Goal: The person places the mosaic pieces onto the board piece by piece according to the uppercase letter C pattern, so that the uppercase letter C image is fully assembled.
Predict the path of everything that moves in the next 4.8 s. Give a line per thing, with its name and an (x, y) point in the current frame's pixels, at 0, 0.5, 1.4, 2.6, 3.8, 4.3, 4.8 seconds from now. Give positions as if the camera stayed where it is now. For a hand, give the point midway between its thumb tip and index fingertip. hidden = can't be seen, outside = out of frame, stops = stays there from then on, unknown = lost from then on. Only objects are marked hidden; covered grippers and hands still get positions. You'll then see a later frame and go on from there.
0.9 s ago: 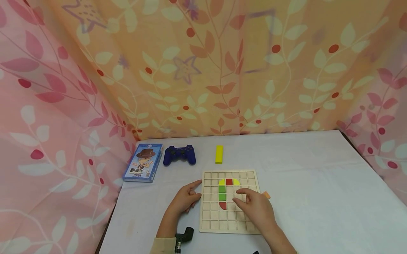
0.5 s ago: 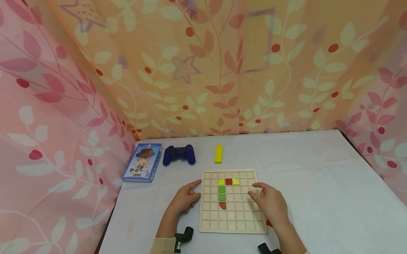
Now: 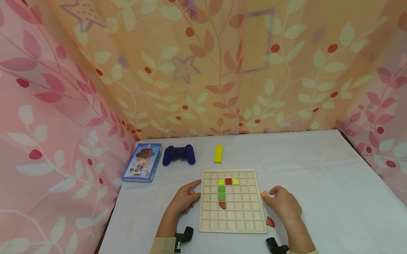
orange square mosaic piece: (264, 195) (265, 195) (267, 190) (237, 196) (229, 205) stops
right hand: (267, 198) (267, 201) (269, 193) (238, 198) (229, 207) (232, 202) (254, 192)

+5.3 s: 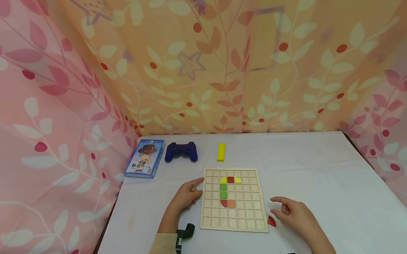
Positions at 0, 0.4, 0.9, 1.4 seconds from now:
red quarter-circle mosaic piece: (272, 221) (272, 222) (274, 219) (256, 202)
right hand: (270, 208) (271, 226) (272, 224) (253, 206)

